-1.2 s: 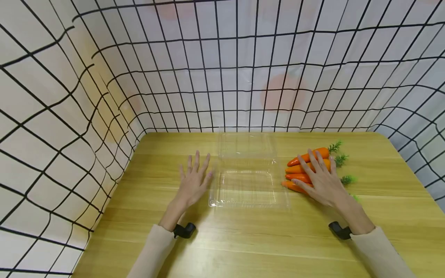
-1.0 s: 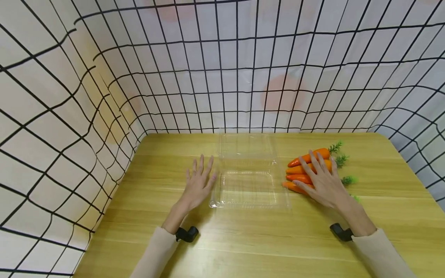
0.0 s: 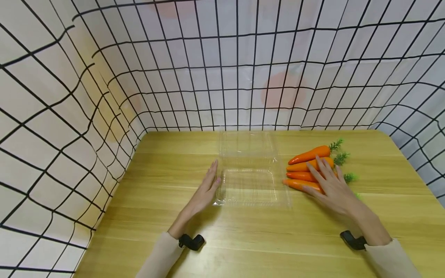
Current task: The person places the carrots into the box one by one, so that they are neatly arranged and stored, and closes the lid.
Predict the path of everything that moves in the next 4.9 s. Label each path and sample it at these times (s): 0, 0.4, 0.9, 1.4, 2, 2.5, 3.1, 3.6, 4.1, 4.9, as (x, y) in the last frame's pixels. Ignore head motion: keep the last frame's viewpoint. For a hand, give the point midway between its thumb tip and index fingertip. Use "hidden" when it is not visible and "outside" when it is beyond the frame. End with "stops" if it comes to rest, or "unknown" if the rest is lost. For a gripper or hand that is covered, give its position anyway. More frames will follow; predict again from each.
light orange carrot: (310, 186) (310, 186) (310, 186) (310, 189) (311, 190) (313, 178) (293, 166) (276, 165) (263, 166) (254, 170)
right hand: (309, 175) (313, 178) (316, 184) (313, 187) (316, 189) (321, 181) (301, 168) (285, 166) (272, 166) (260, 169)

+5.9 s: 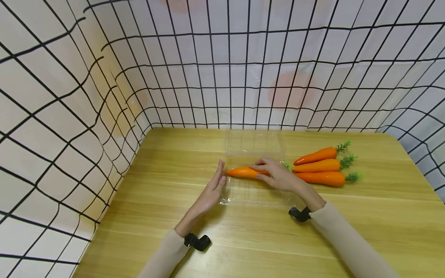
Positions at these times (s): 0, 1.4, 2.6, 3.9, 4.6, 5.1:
right hand: (255, 171) (255, 172) (291, 161) (320, 170) (327, 174) (329, 177)

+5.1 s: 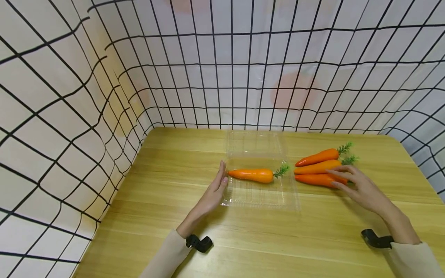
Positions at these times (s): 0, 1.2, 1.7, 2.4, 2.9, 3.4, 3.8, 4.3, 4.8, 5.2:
dark orange carrot: (321, 180) (320, 181) (321, 177) (323, 170) (316, 166) (300, 166) (285, 171) (276, 174) (264, 180) (263, 181)
right hand: (332, 178) (328, 182) (331, 179) (335, 173) (327, 170) (312, 170) (298, 173) (287, 176) (276, 180) (272, 181)

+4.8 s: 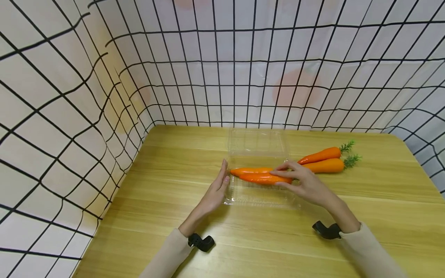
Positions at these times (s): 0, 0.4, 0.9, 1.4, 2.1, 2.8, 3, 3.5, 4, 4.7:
dark orange carrot: (266, 178) (265, 180) (262, 181) (261, 182) (258, 181) (256, 180) (254, 181) (253, 181) (253, 181) (254, 186)
right hand: (277, 179) (274, 179) (270, 181) (269, 182) (267, 182) (265, 181) (263, 181) (262, 181) (262, 182) (289, 165)

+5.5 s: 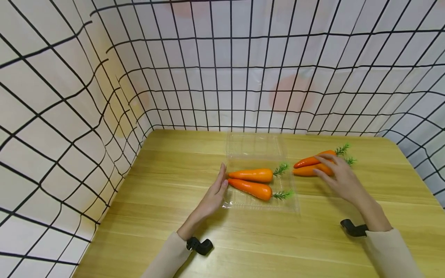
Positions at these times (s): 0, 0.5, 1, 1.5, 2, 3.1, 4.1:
light orange carrot: (316, 170) (316, 170) (316, 170) (317, 171) (316, 173) (316, 173) (317, 159)
right hand: (315, 164) (321, 163) (324, 165) (322, 170) (320, 172) (321, 172) (325, 162)

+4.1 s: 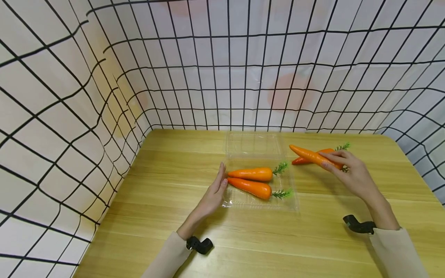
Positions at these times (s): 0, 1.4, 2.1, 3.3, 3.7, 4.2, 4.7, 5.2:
light orange carrot: (316, 158) (261, 180) (253, 195) stops
right hand: (324, 160) (274, 183) (259, 194) stops

